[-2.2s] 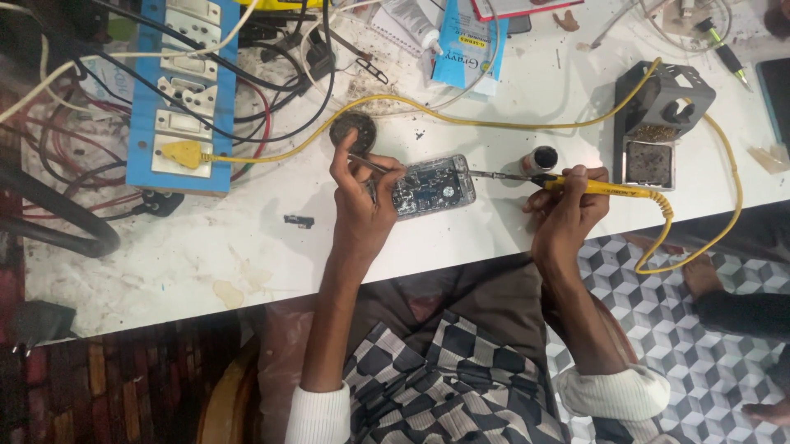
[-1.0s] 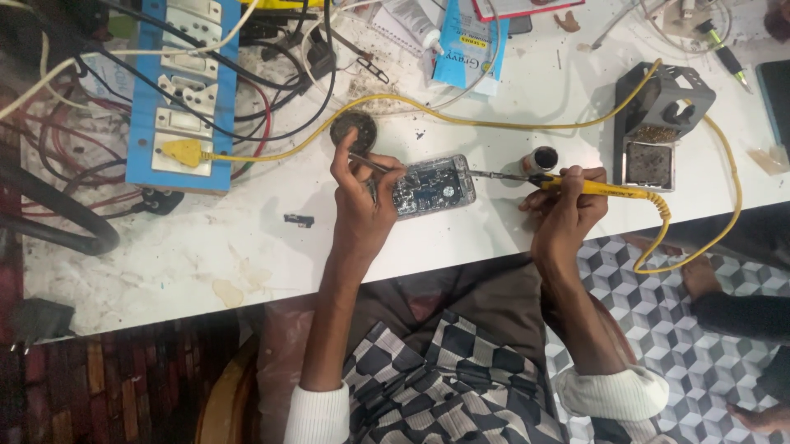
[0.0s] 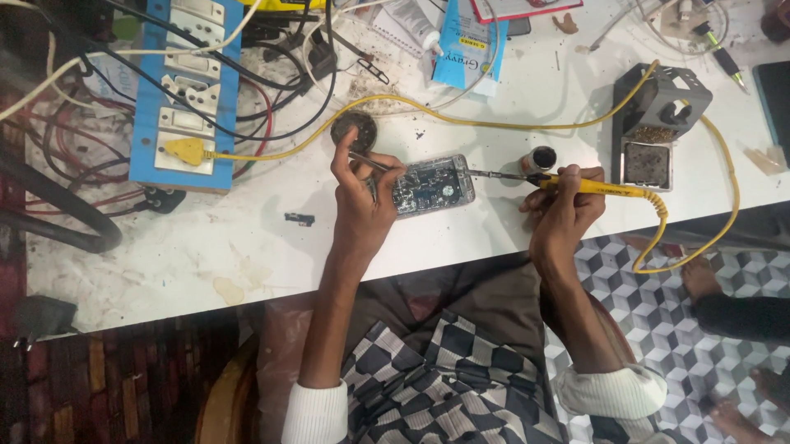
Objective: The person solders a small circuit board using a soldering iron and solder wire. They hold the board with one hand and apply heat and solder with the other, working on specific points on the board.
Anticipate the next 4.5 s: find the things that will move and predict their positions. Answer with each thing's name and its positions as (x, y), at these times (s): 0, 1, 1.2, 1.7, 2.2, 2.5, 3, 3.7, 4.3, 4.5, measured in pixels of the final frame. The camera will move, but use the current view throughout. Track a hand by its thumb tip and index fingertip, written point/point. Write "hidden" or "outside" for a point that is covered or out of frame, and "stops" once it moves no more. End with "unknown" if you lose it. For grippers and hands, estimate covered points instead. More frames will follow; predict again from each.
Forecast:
right hand: (575, 166)/(561, 184) (578, 164)/(566, 180) (576, 165)/(565, 181) (573, 164)/(564, 181) (570, 166)/(567, 183) (574, 166)/(567, 182) (574, 164)/(564, 176) (569, 164)/(556, 176) (585, 168)/(565, 168) (582, 158)/(565, 158)

